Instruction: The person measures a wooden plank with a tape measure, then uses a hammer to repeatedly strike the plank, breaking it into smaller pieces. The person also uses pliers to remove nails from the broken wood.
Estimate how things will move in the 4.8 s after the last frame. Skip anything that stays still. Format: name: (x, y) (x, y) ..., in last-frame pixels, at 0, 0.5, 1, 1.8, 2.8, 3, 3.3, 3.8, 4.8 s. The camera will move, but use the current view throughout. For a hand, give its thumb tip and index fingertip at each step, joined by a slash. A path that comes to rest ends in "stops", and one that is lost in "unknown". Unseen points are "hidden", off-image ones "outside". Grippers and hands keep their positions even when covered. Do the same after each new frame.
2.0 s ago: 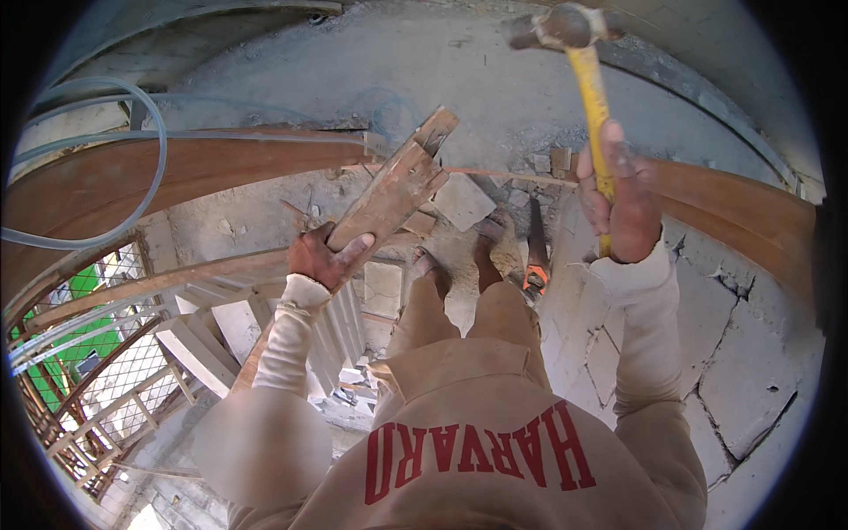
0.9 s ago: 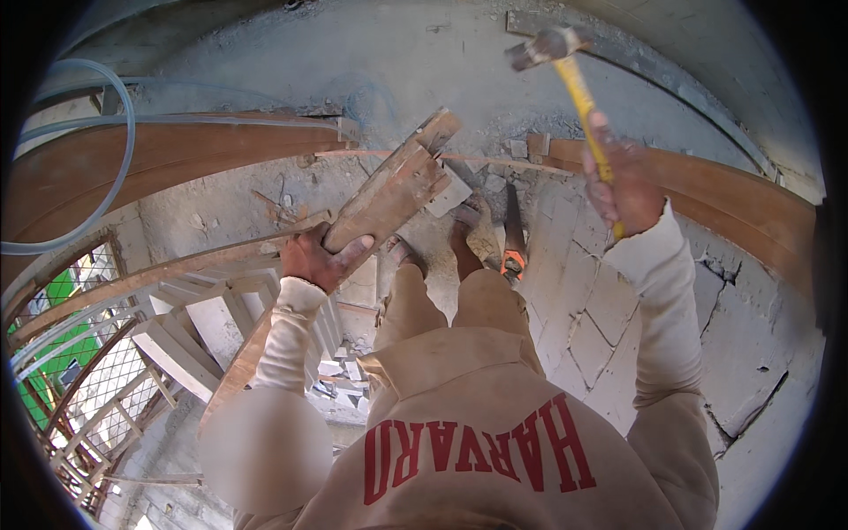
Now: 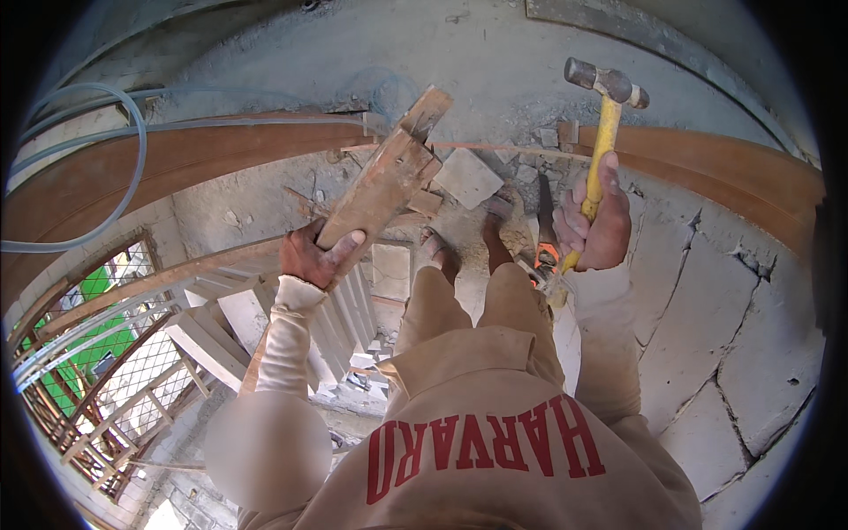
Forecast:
yellow-handled hammer: (606, 139) (507, 144) (553, 158) (622, 149) (518, 166) (716, 222) (495, 132) (514, 124) (490, 165)
long weathered wooden plank: (347, 231) (358, 236) (359, 239) (349, 236) (352, 235) (353, 238) (364, 240) (360, 248) (334, 264)
short dark wood strip with nails: (419, 117) (427, 132) (434, 130) (421, 125) (418, 131) (423, 133) (432, 143) (431, 153) (399, 146)
left hand: (364, 238)/(340, 232) (375, 248)/(349, 238) (376, 249)/(350, 239) (365, 245)/(341, 236) (366, 245)/(340, 239) (366, 248)/(340, 240) (377, 250)/(346, 230) (378, 264)/(335, 237) (349, 280)/(319, 274)
right hand: (594, 165)/(566, 206) (546, 161)/(537, 210) (570, 194)/(548, 234) (595, 197)/(558, 229) (531, 202)/(529, 235) (672, 239)/(589, 249) (511, 154)/(523, 171) (526, 163)/(526, 172) (506, 193)/(517, 196)

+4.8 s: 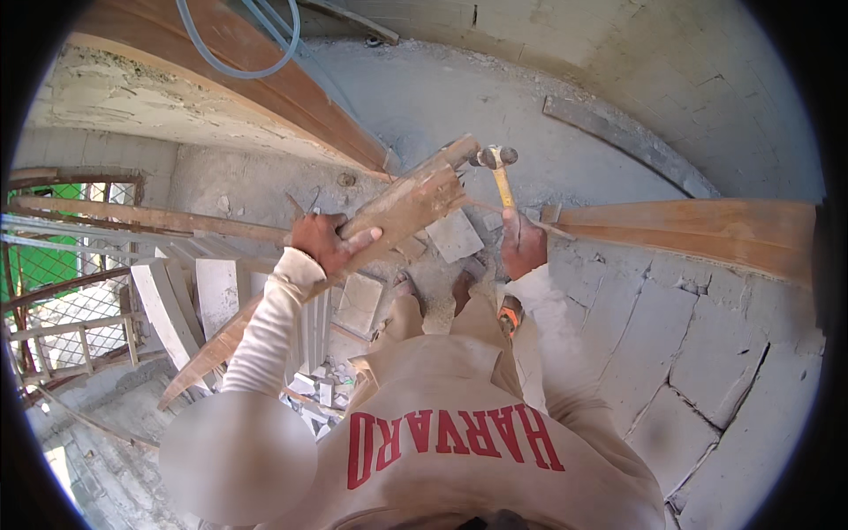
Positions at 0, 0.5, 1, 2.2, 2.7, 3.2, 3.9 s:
yellow-handled hammer: (504, 189) (507, 163) (496, 184) (659, 295) (714, 260) (553, 203) (716, 304)
long weathered wooden plank: (362, 233) (356, 213) (353, 240) (354, 258) (333, 262) (347, 275) (367, 294)
short dark wood strip with nails: (447, 159) (442, 131) (442, 165) (434, 173) (417, 163) (425, 181) (428, 222)
left hand: (376, 244)/(340, 243) (370, 229)/(334, 231) (363, 232)/(331, 238) (350, 236)/(323, 256) (328, 246)/(304, 260) (340, 262)/(313, 274) (369, 292)/(337, 299)
right hand: (512, 207)/(516, 219) (510, 188)/(514, 213) (520, 213)/(518, 225) (626, 300)/(605, 267) (692, 283)/(650, 278) (556, 231)/(537, 253) (712, 331)/(659, 306)

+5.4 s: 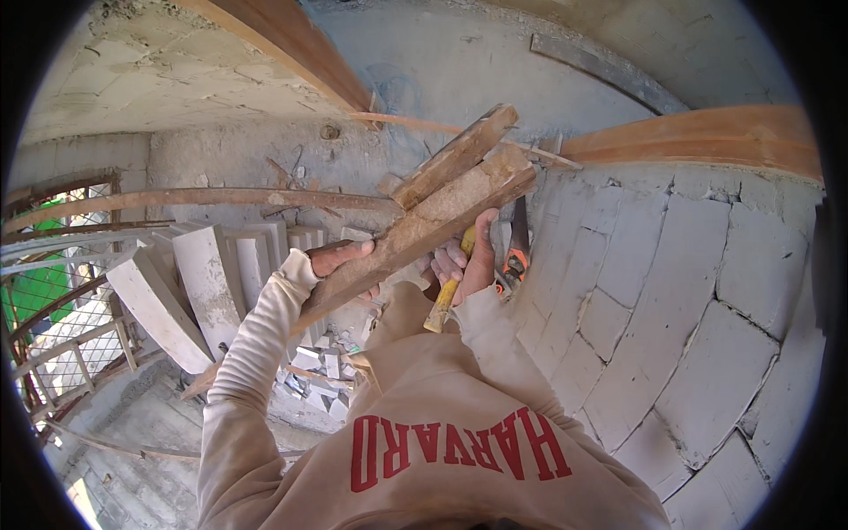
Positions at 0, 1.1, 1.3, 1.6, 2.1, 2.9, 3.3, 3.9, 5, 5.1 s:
yellow-handled hammer: (458, 262) (585, 347) (616, 346) (646, 335) (629, 332) (491, 329) (639, 393) (683, 475) (651, 528) outside
long weathered wooden plank: (375, 265) (393, 275) (406, 272) (407, 278) (410, 286) (404, 290) (403, 296) (388, 299) (379, 305) (379, 307)
short dark wood strip with nails: (453, 158) (478, 157) (491, 161) (480, 167) (477, 175) (477, 169) (471, 170) (463, 164) (450, 161) (460, 166)
left hand: (367, 242)/(384, 271) (407, 305)/(366, 283) (418, 303)/(376, 275) (417, 307)/(374, 283) (424, 314)/(381, 291) (423, 322)/(379, 290) (417, 329)/(374, 293) (400, 333)/(356, 305) (397, 337)/(351, 308) (402, 340)/(356, 312)
right hand: (495, 218)/(451, 219) (608, 362)/(556, 357) (623, 340)/(588, 337) (653, 333)/(619, 347) (633, 327)/(598, 343) (501, 346)/(471, 371) (650, 397)/(615, 411) (678, 470)/(651, 467) (644, 520)/(613, 513) (628, 526)/(606, 508)

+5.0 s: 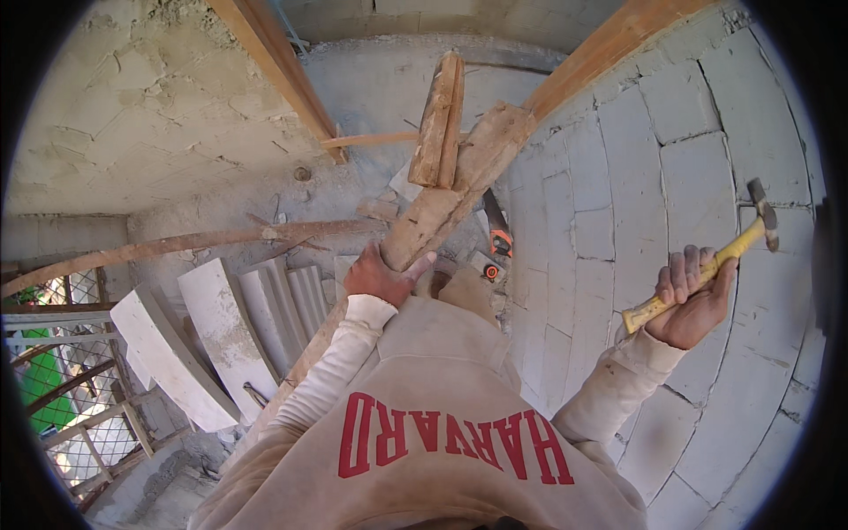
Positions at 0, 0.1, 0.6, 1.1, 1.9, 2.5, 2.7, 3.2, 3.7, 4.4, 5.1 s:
yellow-handled hammer: (731, 252) (733, 303) (672, 194) (642, 188) (721, 305) (571, 222) (551, 185) (499, 221) (459, 193) (679, 185) (644, 308)
long weathered wooden plank: (408, 241) (409, 242) (408, 245) (406, 244) (412, 252) (412, 248) (407, 248) (406, 252) (412, 253) (405, 260) (411, 260)
short orange-brown wood strip: (450, 125) (458, 126) (449, 125) (449, 122) (462, 125) (461, 134) (452, 132) (462, 130) (452, 159) (455, 142) (469, 145)
short dark wood strip with nails: (432, 121) (440, 121) (353, 194) stops
left hand: (433, 261)/(381, 258) (439, 262)/(387, 260) (435, 263)/(384, 261) (433, 263)/(383, 259) (436, 267)/(385, 261) (433, 269)/(384, 259) (431, 272)/(382, 265) (433, 272)/(384, 265) (433, 271)/(386, 261) (429, 277)/(383, 266) (432, 278)/(388, 266)
right hand: (721, 259)/(693, 262) (717, 282)/(687, 274) (676, 222)/(634, 241) (648, 224)/(603, 254) (708, 282)/(660, 274) (587, 252)/(544, 265) (572, 219)/(534, 259) (520, 237)/(492, 278) (482, 213)/(460, 262) (689, 236)/(617, 261) (629, 275)/(569, 285)

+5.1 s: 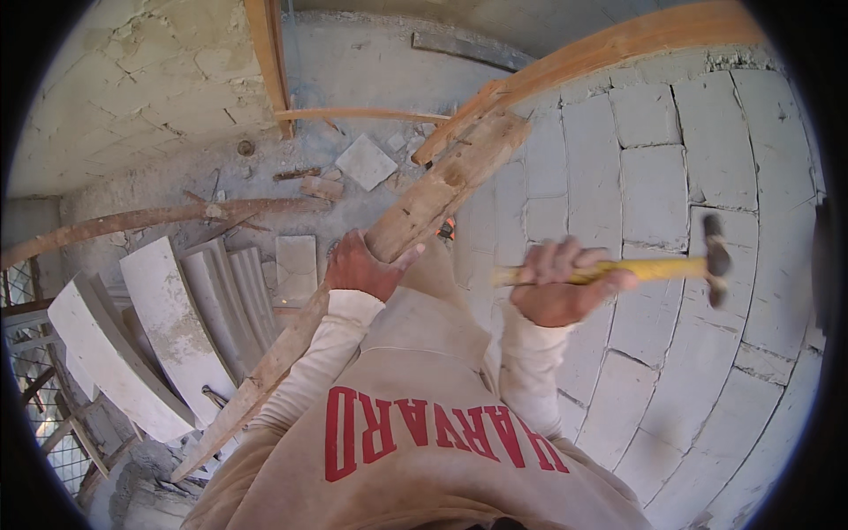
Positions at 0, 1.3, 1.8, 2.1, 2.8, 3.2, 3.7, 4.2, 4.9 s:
yellow-handled hammer: (643, 269) (617, 194) (535, 129) (524, 129) (527, 123) (526, 124) (531, 122) (578, 179) (547, 129)
long weathered wooden plank: (392, 236) (393, 235) (385, 239) (424, 223) (436, 208) (425, 215) (396, 238) (368, 264) (373, 260)
short orange-brown wood strip: (457, 123) (453, 125) (441, 122) (460, 115) (452, 112) (463, 100) (403, 147) (391, 161) (401, 140)
left hand: (416, 253)/(365, 243) (414, 258)/(361, 241) (403, 266)/(359, 251) (380, 171)/(357, 169) (487, 48)/(478, 72) (484, 38)/(478, 63) (328, 123)/(347, 149) (351, 259)/(337, 253) (379, 288)/(345, 253)
right hand: (629, 244)/(579, 253) (619, 217)/(583, 242) (499, 149)/(495, 157) (484, 146)/(483, 140) (485, 151)/(486, 140) (483, 149)/(484, 139) (486, 148)/(487, 140) (574, 199)/(540, 212) (565, 92)/(583, 95)

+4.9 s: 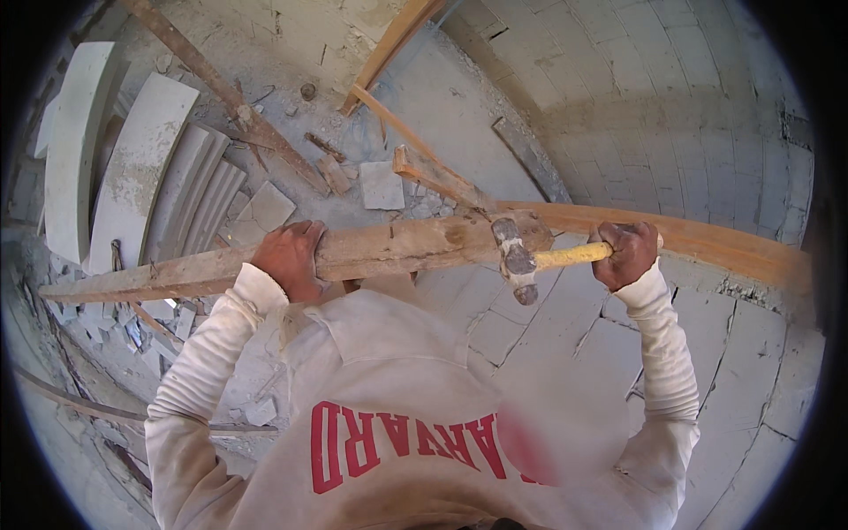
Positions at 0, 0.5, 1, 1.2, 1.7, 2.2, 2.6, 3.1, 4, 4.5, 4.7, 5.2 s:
yellow-handled hammer: (563, 256) (567, 182) (510, 200) (544, 344) (447, 391) (500, 319) (430, 387) (482, 325) (487, 324) (522, 294) (520, 245) (538, 274)
long weathered wooden plank: (338, 254) (348, 250) (348, 241) (342, 245) (344, 250) (350, 255) (348, 261) (351, 266) (352, 277) (356, 282) (358, 287) (361, 292)
short orange-brown wood strip: (441, 180) (457, 176) (465, 157) (456, 163) (453, 167) (493, 175) (493, 182) (500, 195) (499, 223) (499, 243) (466, 252) (484, 253)
left hand: (323, 281)/(321, 229) (316, 269)/(312, 239) (318, 261)/(313, 232) (319, 267)/(312, 238) (315, 276)/(309, 246) (317, 278)/(316, 241) (317, 279)/(317, 244) (324, 282)/(323, 244) (323, 296)/(325, 262) (331, 306)/(330, 268) (334, 299)/(333, 265) (348, 311)/(337, 276)
right hand: (598, 236)/(610, 248) (607, 181)/(613, 177) (563, 204)/(573, 200) (542, 264)/(547, 256) (512, 288)/(516, 277) (531, 273)/(536, 274) (502, 296)/(503, 287) (518, 271)/(526, 264) (535, 281)/(538, 272) (543, 278)/(546, 275) (556, 250)/(561, 246) (576, 280)/(579, 277)

